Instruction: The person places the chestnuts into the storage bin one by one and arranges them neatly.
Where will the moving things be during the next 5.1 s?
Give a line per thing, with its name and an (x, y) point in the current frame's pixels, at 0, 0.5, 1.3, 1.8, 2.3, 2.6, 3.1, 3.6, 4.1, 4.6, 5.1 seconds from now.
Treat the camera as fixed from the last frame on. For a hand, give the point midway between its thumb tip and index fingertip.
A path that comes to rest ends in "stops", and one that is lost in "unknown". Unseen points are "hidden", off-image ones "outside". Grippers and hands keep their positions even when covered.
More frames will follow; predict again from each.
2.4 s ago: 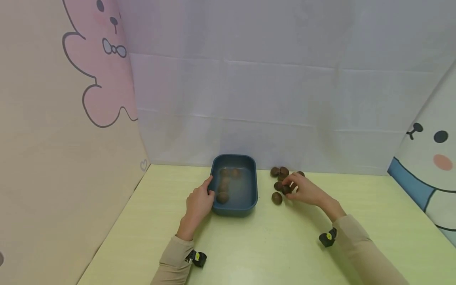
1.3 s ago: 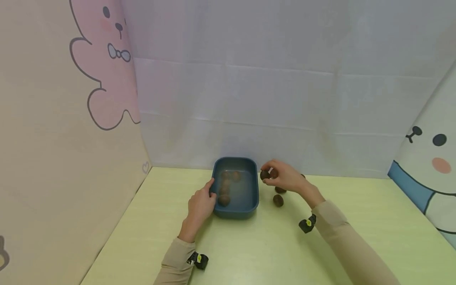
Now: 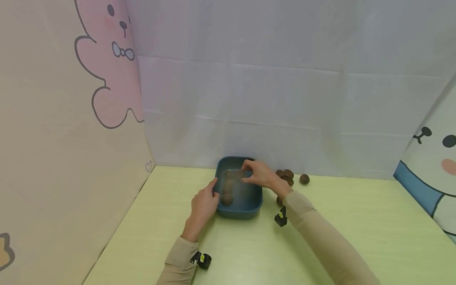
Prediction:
brown chestnut: (247, 173) (242, 177) (240, 181) (239, 185) stops
brown chestnut: (280, 200) (280, 200) (280, 200) (280, 200) (280, 200) (280, 200) (280, 200) (280, 200) (281, 200) (279, 193) (273, 191)
right hand: (240, 176) (238, 182) (242, 185) (243, 178) (259, 177) (267, 180) (275, 188) (279, 196) (279, 201) (276, 194) (270, 192)

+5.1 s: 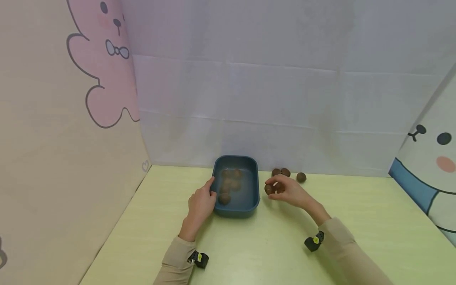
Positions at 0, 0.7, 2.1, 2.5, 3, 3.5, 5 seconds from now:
brown chestnut: (269, 189) (261, 181) (239, 184) (236, 188) (236, 188) (236, 193) (236, 193)
right hand: (266, 190) (258, 184) (236, 190) (234, 194) (233, 189) (241, 183) (281, 185)

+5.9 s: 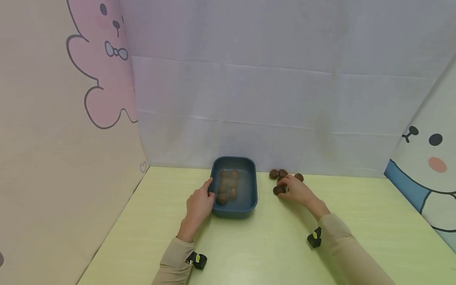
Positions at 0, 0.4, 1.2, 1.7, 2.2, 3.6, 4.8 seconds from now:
brown chestnut: (279, 190) (278, 192) (271, 182) (259, 181) (247, 186) (233, 200) (233, 202)
right hand: (277, 191) (277, 193) (269, 184) (256, 182) (241, 188) (234, 195) (267, 177)

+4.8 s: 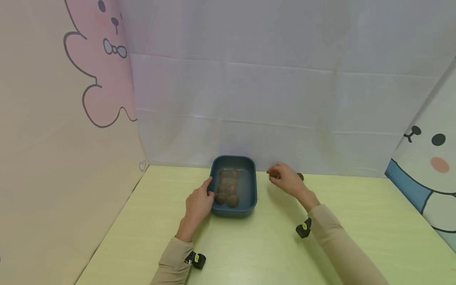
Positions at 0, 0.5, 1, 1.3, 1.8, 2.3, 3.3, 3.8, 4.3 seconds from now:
brown chestnut: (283, 181) (283, 181) (283, 181) (283, 181) (278, 175) (262, 167) (250, 168) (247, 170) (246, 179)
right hand: (267, 176) (279, 179) (282, 181) (282, 182) (274, 176) (260, 168) (244, 171) (243, 174) (254, 161)

